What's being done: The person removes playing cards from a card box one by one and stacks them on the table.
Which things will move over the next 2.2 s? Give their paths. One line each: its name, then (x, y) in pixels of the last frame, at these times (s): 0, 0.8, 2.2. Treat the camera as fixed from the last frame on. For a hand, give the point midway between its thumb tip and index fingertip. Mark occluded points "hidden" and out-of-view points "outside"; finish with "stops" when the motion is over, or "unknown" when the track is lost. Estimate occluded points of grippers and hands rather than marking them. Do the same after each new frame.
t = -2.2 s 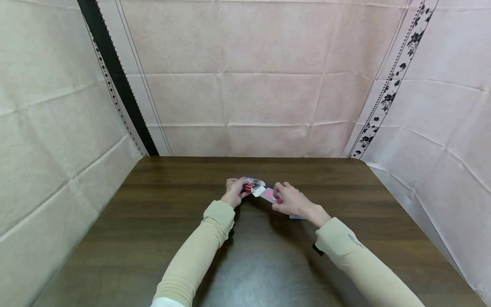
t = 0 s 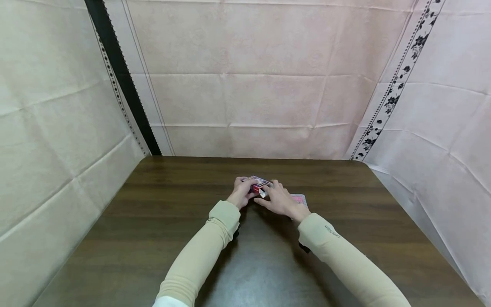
pink-backed playing card: hidden (272, 191) (289, 200)
right hand: (256, 194) (272, 195) (290, 196)

